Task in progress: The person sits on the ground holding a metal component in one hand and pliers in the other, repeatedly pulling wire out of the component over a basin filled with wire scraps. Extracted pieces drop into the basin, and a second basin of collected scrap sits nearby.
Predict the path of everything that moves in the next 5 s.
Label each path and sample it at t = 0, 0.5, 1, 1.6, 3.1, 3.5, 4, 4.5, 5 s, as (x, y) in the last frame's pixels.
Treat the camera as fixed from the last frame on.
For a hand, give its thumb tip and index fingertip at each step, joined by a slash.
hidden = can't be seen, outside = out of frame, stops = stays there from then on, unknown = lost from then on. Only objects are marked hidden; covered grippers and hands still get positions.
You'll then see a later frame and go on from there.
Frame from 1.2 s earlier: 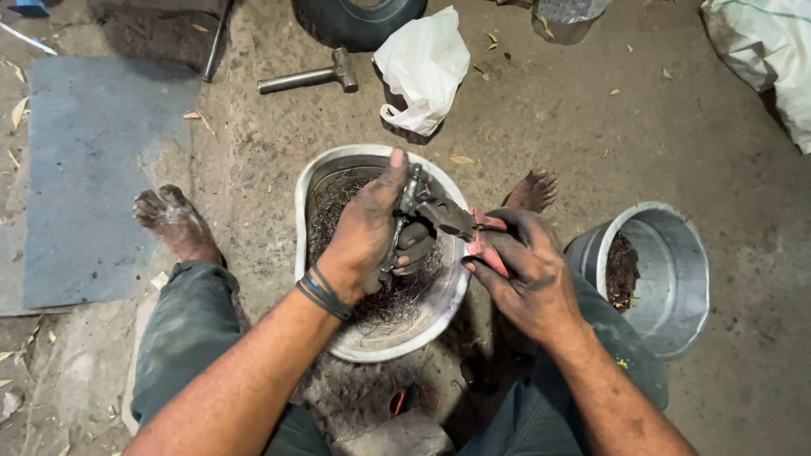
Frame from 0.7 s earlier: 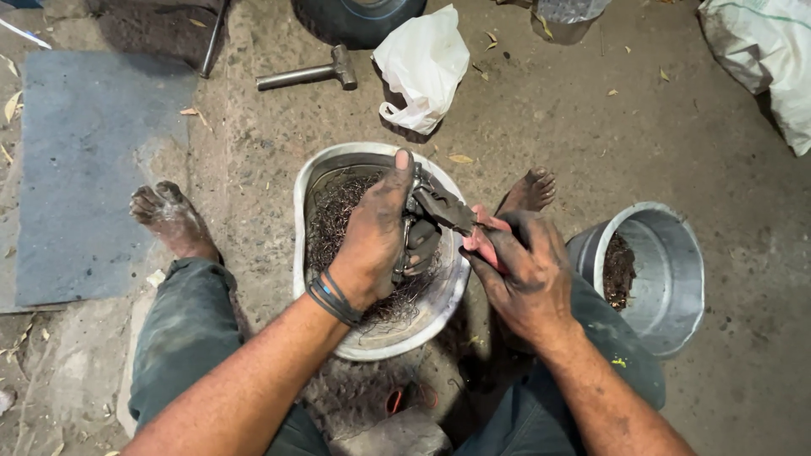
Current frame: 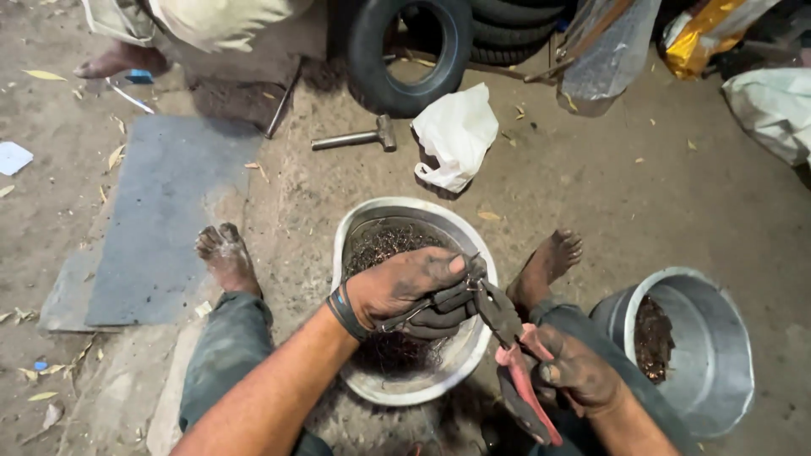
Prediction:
red-handled pliers: (514, 352) (513, 283) (500, 286) (515, 289) (492, 313) (475, 315) (477, 317) (499, 318) (497, 283)
dark metal rotor with shaft: (454, 290) (450, 265) (441, 257) (455, 247) (427, 258) (430, 253) (435, 247) (419, 253) (426, 258)
left hand: (460, 256)/(460, 295) (469, 225)/(476, 254) (440, 210)/(458, 240) (472, 234)/(484, 234) (431, 209)/(450, 228) (433, 214)/(454, 234) (454, 228)/(452, 235) (416, 201)/(447, 241) (420, 208)/(455, 244)
right hand: (549, 375)/(511, 352) (500, 311)/(508, 293) (497, 312)/(507, 280) (515, 314)/(522, 291) (498, 354)/(491, 322) (480, 354)/(480, 329) (480, 350)/(478, 321) (501, 360)/(501, 325) (497, 312)/(503, 278)

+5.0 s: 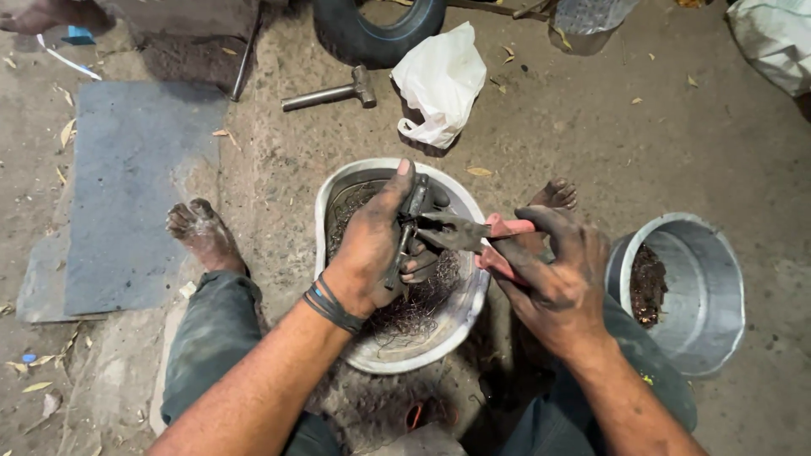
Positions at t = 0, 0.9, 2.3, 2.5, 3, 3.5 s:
red-handled pliers: (489, 242) (486, 269) (513, 258) (524, 246) (475, 284) (479, 278)
dark metal rotor with shaft: (411, 220) (428, 227) (472, 240) (438, 229) (401, 210) (406, 212)
left hand: (400, 165)/(441, 203) (427, 177)/(458, 212) (461, 192)/(488, 236) (423, 174)/(466, 227) (385, 159)/(418, 196) (395, 161)/(422, 194)
right hand: (490, 272)/(495, 236) (501, 309)/(480, 284) (517, 297)/(500, 287) (522, 294)/(514, 271) (501, 306)/(485, 291) (507, 306)/(495, 307)

